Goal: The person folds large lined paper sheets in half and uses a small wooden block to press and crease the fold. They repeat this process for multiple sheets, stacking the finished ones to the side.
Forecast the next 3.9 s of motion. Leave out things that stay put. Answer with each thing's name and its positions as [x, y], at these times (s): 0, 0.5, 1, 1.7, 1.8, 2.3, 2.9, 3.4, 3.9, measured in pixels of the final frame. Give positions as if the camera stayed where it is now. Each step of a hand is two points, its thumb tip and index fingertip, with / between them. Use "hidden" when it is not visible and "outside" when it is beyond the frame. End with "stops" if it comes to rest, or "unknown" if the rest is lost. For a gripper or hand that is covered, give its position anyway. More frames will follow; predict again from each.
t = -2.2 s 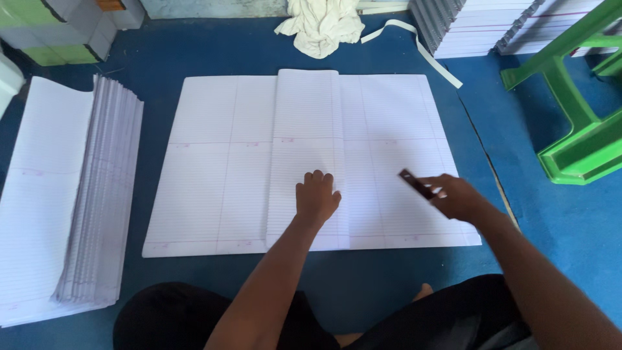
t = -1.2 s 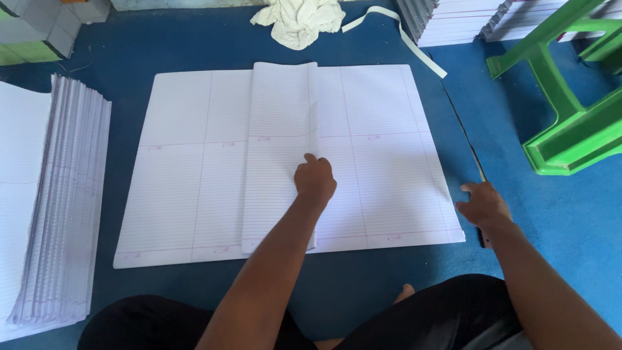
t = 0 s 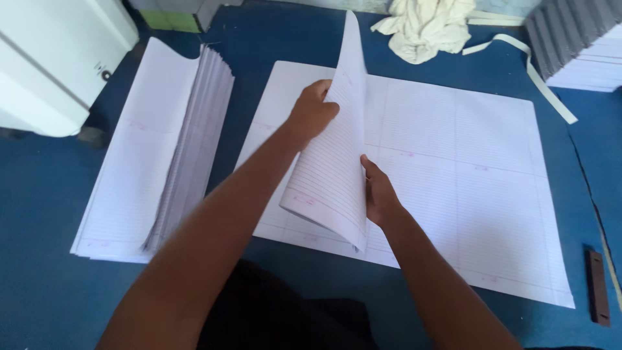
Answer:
narrow folded bundle of lined paper: [335, 151] [245, 138] [157, 119] [172, 162] [174, 163] [158, 151] [164, 151] [168, 129] [168, 129]
left hand: [332, 108]/[338, 87] [217, 93]/[226, 62] [78, 95]/[85, 64] [123, 170]/[115, 151] [131, 165]/[113, 153] [119, 157]/[100, 141] [128, 160]/[111, 144] [165, 148]/[159, 130] [319, 203]/[322, 190]
right hand: [363, 157]/[350, 166] [287, 129]/[295, 117] [171, 107]/[186, 62] [177, 169]/[195, 161] [177, 171]/[192, 155] [157, 173]/[185, 136] [165, 189]/[174, 157] [259, 162]/[266, 143] [444, 205]/[450, 191]

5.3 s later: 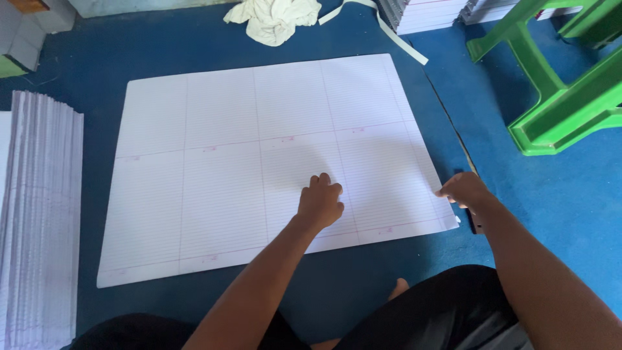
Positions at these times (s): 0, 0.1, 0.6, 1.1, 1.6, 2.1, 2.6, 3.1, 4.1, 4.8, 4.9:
bundle of large lined paper sheets: [267, 156] [267, 156] [267, 156] [267, 156] [264, 156] [260, 155] [253, 159] stops
left hand: [338, 206]/[337, 194] [345, 208]/[344, 196] [370, 212]/[370, 200] [406, 193]/[394, 177] [398, 158]/[395, 158] [378, 134]/[377, 139] [375, 128]/[375, 135] [407, 136]/[377, 132] [403, 136]/[397, 131] [404, 137]/[402, 145] [404, 136]/[403, 143]
right hand: [438, 194]/[444, 192] [439, 194]/[445, 192] [441, 195]/[447, 192] [449, 206]/[446, 216] [447, 221]/[455, 229] [438, 234]/[449, 235] [444, 239]/[438, 237] stops

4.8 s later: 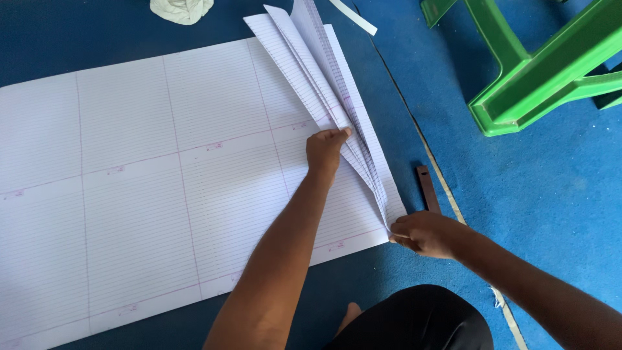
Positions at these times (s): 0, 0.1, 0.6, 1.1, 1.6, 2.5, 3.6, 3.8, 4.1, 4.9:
bundle of large lined paper sheets: [185, 165] [185, 165] [184, 164] [185, 164] [185, 164] [184, 165] [187, 162] [190, 164] [192, 162] [204, 162]
left hand: [350, 131]/[350, 138] [350, 130]/[350, 137] [345, 135]/[326, 103] [358, 128]/[342, 120] [352, 129]/[344, 116] [351, 132]/[350, 133] [342, 128]/[312, 115] [332, 120]/[309, 118] [352, 162]/[356, 161] [274, 264]/[289, 261]
right hand: [396, 243]/[394, 241] [396, 243]/[394, 241] [395, 242]/[395, 239] [395, 244]/[397, 241] [396, 243]/[396, 240] [396, 244]/[394, 242] [359, 168]/[369, 155] [376, 166]/[385, 155] [383, 165]/[389, 151] [392, 162]/[393, 150]

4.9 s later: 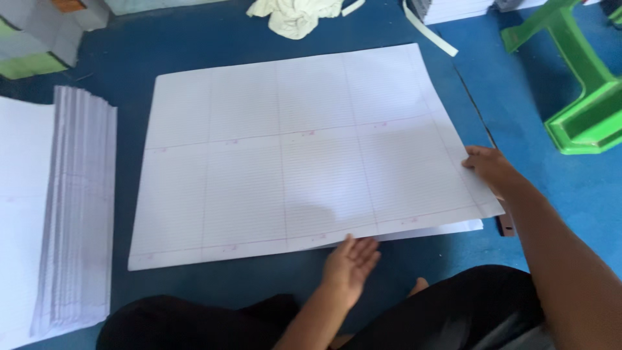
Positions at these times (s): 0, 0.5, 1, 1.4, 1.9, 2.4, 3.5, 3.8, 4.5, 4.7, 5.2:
bundle of large lined paper sheets: [290, 148] [285, 144] [282, 144] [280, 144] [287, 140] [325, 128] [304, 129] [286, 128] [265, 134] [257, 137] [254, 136]
left hand: [348, 234]/[357, 237] [207, 239]/[219, 237] [121, 229]/[126, 234] [129, 224]/[129, 229] [139, 210]/[138, 212] [182, 196]/[181, 208] [232, 165]/[225, 168] [255, 150]/[256, 155] [204, 160]/[201, 161] [195, 163]/[193, 166] [192, 160]/[190, 162]
right hand: [464, 161]/[463, 152] [457, 166]/[458, 158] [461, 156]/[456, 164] [456, 155]/[460, 160] [480, 142]/[482, 149] [505, 95]/[506, 105] [280, 154]/[290, 158] [251, 164]/[264, 168] [310, 136]/[315, 129] [325, 134]/[336, 117] [324, 137]/[341, 122]

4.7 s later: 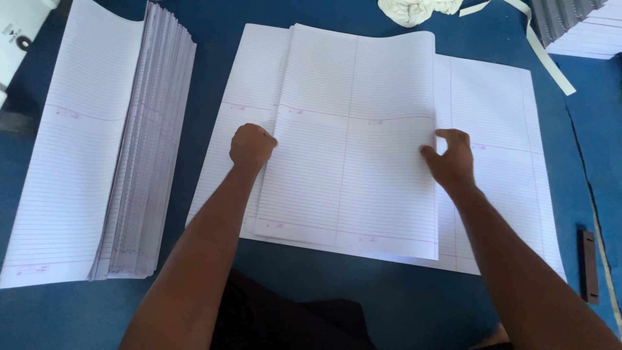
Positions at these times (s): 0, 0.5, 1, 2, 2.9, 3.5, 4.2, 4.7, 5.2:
dark brown wooden block: [589, 266] [589, 266] [589, 266] [589, 266] [589, 266] [600, 275] [492, 161] [438, 181] [445, 117]
left hand: [273, 144]/[271, 147] [271, 141]/[268, 142] [271, 145]/[259, 133] [261, 149]/[257, 135] [303, 149]/[311, 123] [303, 154]/[324, 132] [331, 173]/[324, 133] stops
right hand: [420, 148]/[436, 133] [420, 151]/[438, 140] [425, 149]/[438, 134] [409, 162]/[423, 137] [564, 218]/[580, 204] [579, 269]/[591, 271] [480, 176]/[476, 158] [449, 200]/[419, 183] [446, 135]/[432, 126]

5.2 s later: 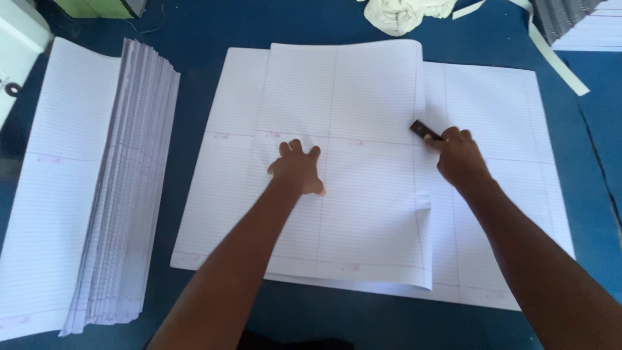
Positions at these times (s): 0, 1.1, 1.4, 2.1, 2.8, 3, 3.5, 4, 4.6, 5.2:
dark brown wooden block: [431, 137] [417, 60] [416, 85] [420, 198] [430, 291] [434, 307] [441, 294] [513, 232] [507, 231] [507, 231]
bundle of large lined paper sheets: [335, 154] [335, 154] [335, 154] [335, 154] [335, 154] [335, 154] [335, 154] [327, 152] [326, 153] [364, 158]
left hand: [322, 195]/[315, 149] [314, 191]/[311, 156] [314, 192]/[311, 155] [313, 189]/[308, 157] [319, 183]/[304, 169] [318, 185]/[301, 171] [266, 178]/[257, 173] [249, 169]/[242, 165] [247, 170]/[241, 163] [289, 175]/[285, 165]
right hand: [440, 148]/[425, 139] [431, 84]/[418, 71] [431, 104]/[414, 98] [427, 200]/[406, 186] [432, 268]/[406, 255] [436, 279]/[407, 264] [443, 262]/[420, 240] [501, 217]/[509, 200] [417, 169]/[428, 175] [423, 146]/[421, 149]

